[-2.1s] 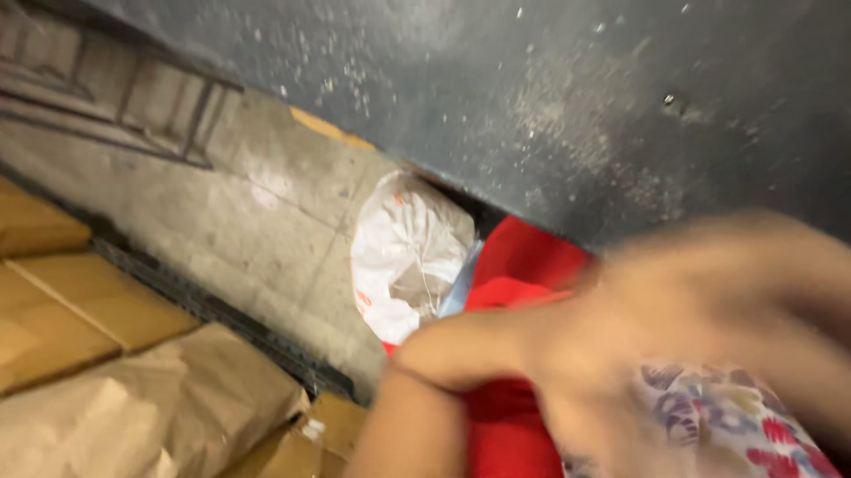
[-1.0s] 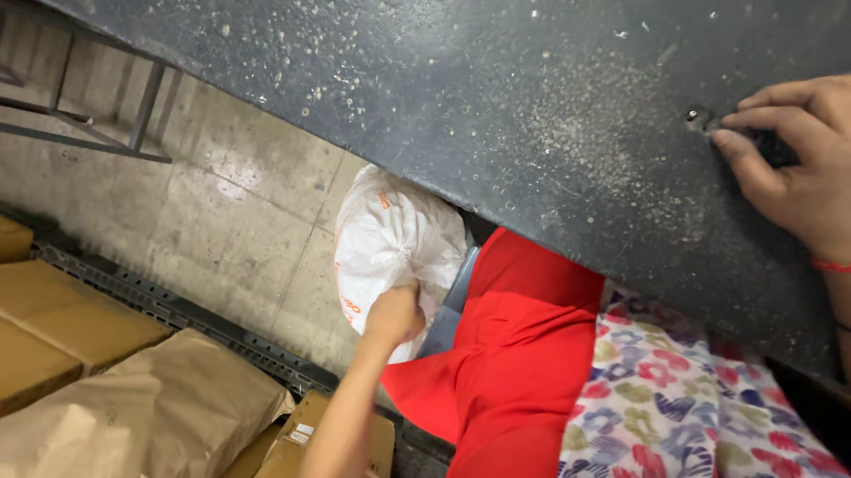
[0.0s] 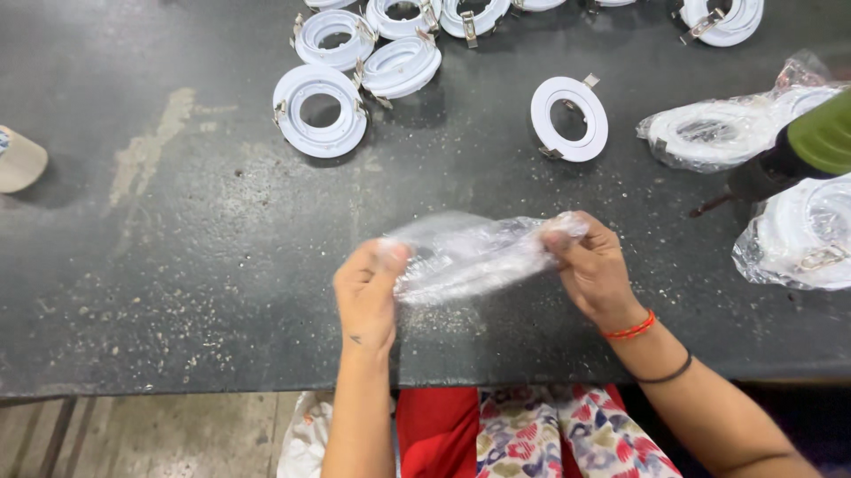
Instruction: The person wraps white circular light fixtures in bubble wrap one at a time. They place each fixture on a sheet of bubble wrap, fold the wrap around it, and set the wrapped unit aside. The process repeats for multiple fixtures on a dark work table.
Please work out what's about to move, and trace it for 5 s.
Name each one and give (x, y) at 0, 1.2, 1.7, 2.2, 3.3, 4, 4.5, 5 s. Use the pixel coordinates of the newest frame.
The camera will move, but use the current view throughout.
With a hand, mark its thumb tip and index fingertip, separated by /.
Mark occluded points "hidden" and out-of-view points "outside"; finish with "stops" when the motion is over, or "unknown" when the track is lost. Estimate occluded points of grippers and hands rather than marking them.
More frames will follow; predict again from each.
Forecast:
clear bubble wrap bag: (476, 255) (478, 248) (520, 252) (489, 229) (449, 222) (462, 229) (526, 244) (519, 249)
white circular light fixture: (569, 118) (569, 118) (569, 118) (569, 118) (575, 114) (566, 274) (510, 231) (509, 230)
left hand: (410, 261)/(414, 258) (467, 271)/(465, 244) (594, 345)/(605, 326) (483, 326)/(483, 317) (508, 272)/(510, 245) (540, 249)/(545, 223) (504, 321)/(506, 279) (474, 348)/(497, 327)
right hand: (555, 234)/(554, 226) (560, 278)/(568, 274) (444, 252)/(458, 204) (424, 214)/(452, 151) (532, 140)/(556, 116) (615, 272)/(583, 265) (538, 264)/(554, 229) (535, 344)/(564, 291)

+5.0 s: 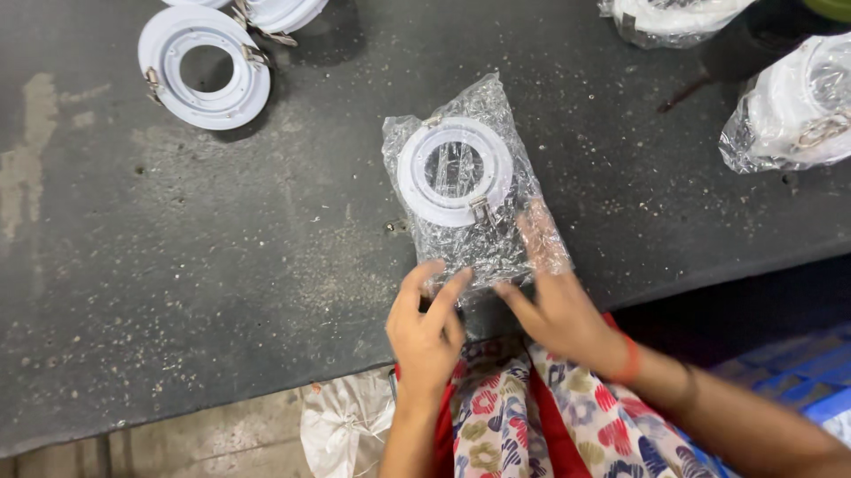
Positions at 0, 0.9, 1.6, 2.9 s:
clear bubble wrap bag: (472, 189) (512, 168) (508, 213) (494, 233)
white circular light fixture: (455, 171) (496, 187) (489, 215) (490, 237)
left hand: (444, 304)/(462, 280) (539, 240)/(499, 152) (495, 224)/(488, 173) (478, 229)/(476, 211)
right hand: (507, 284)/(529, 222) (532, 177)/(524, 164) (575, 231)/(553, 228) (515, 224)/(509, 198)

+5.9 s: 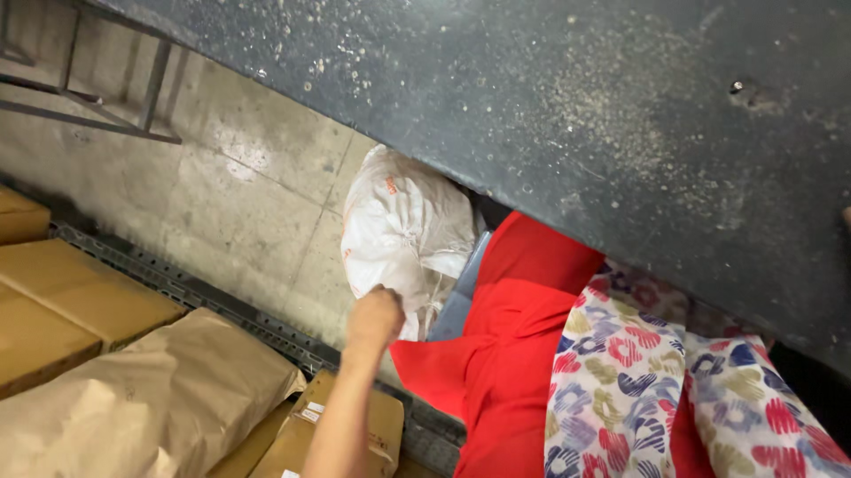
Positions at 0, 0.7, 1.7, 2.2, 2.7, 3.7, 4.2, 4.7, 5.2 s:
clear bubble wrap bag: hidden (494, 259) (663, 271) (711, 337) outside (755, 160) (717, 135) (735, 51) (804, 113)
clear bubble wrap bag: hidden (486, 244) (619, 193) (589, 277) (614, 233) hidden hidden hidden hidden
left hand: (396, 301)/(395, 305) (473, 271)/(463, 256) (608, 257)/(610, 166) (572, 277)/(565, 224) (626, 225)/(661, 197) (705, 166)/(730, 102) (693, 106)/(646, 121) (680, 72)/(675, 57) (799, 289)/outside
right hand: (768, 210)/(790, 191) (525, 300)/(530, 249) (633, 354)/(693, 298) (738, 351)/(777, 336) outside (809, 141)/(811, 128) (778, 141)/(803, 145) (831, 188)/outside (693, 40)/outside

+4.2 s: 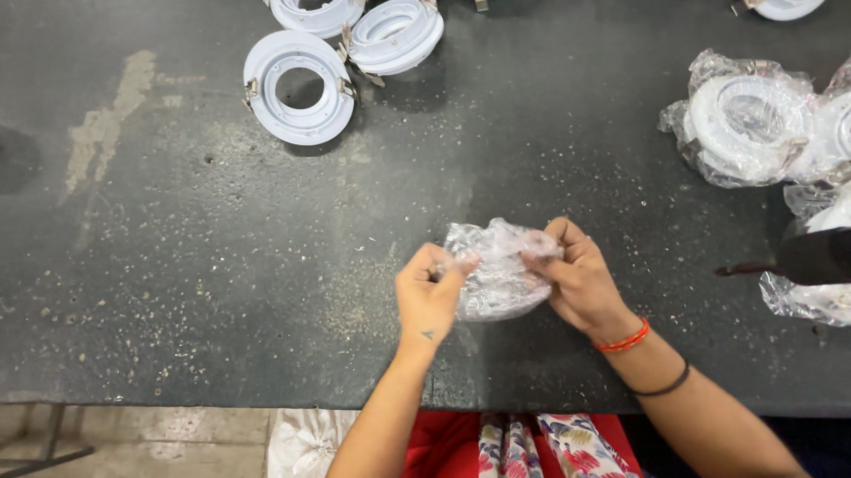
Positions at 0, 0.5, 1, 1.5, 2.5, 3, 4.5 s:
clear bubble wrap bag: (499, 271) (454, 239) (512, 253) (480, 244) (482, 265) (442, 238) (439, 193)
white circular light fixture: (299, 88) (299, 88) (299, 88) (299, 88) (299, 88) (320, 82) (577, 294)
left hand: (475, 260)/(454, 280) (434, 260)/(425, 255) (574, 365)/(600, 343) (452, 200)/(419, 156) (552, 331)/(539, 262) (537, 274)/(522, 223) (483, 211)/(490, 201)
right hand: (532, 261)/(546, 257) (548, 291)/(546, 283) (448, 228)/(446, 198) (435, 236)/(428, 182) (569, 290)/(578, 265) (266, 149)/(309, 111) (596, 375)/(576, 329)

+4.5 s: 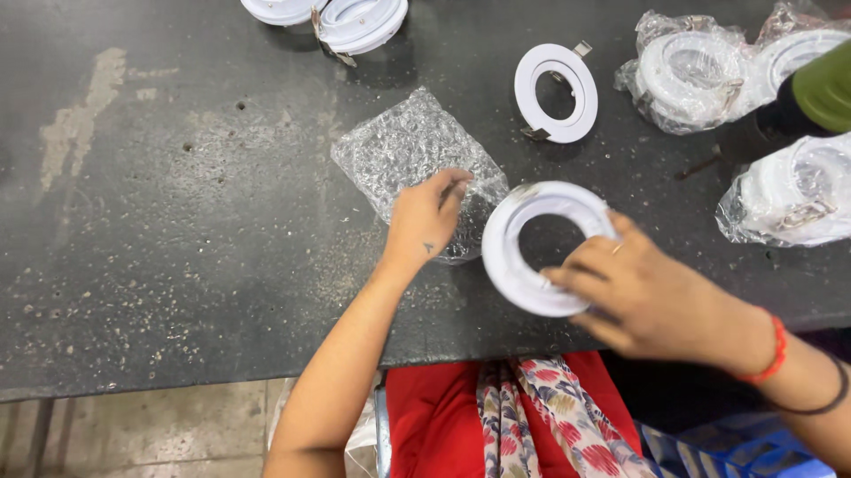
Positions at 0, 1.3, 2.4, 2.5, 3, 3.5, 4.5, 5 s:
clear bubble wrap bag: (416, 170) (421, 175) (419, 196) (446, 210) (468, 189) (452, 241) (442, 217) (566, 219)
white circular light fixture: (552, 248) (426, 152) (401, 178) (419, 193) (446, 223) (430, 222) (432, 212) (569, 209)
left hand: (459, 183)/(465, 174) (397, 255)/(391, 248) (432, 226)/(453, 190) (460, 235)/(463, 176) (487, 277)/(463, 200) (443, 236)/(451, 203) (429, 216)/(426, 210) (412, 245)/(418, 230)
right hand: (576, 321)/(553, 279) (423, 213)/(413, 175) (440, 230)/(433, 206) (462, 217)/(457, 195) (502, 196)/(492, 177) (484, 239)/(477, 227) (452, 241)/(460, 231) (625, 169)/(651, 161)

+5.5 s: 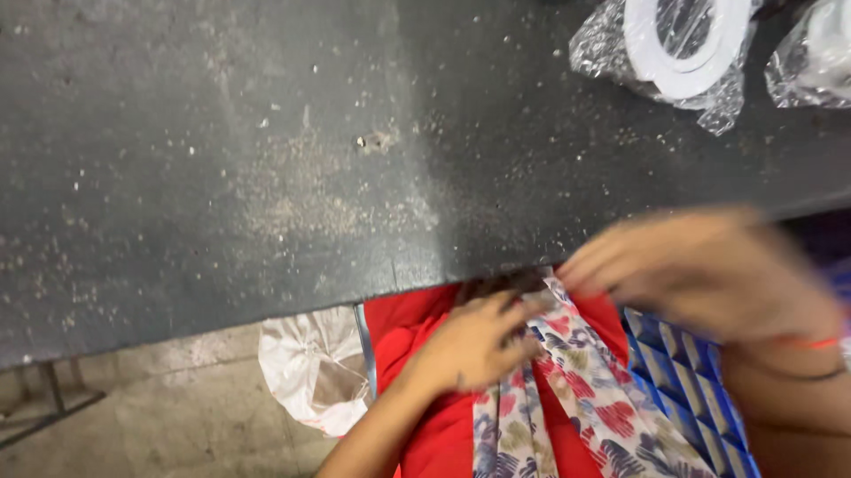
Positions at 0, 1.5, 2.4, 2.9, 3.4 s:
clear bubble wrap bag: hidden (520, 212) (526, 218) (554, 212) (494, 126)
left hand: (542, 346)/(549, 315) (512, 207)/(508, 171) (487, 255)/(491, 208) (476, 217)/(470, 190) (499, 283)/(509, 263)
right hand: (629, 294)/(609, 295) (498, 220)/(499, 212) (508, 223)/(512, 216) (661, 210)/(658, 215) (570, 50)/(549, 56)

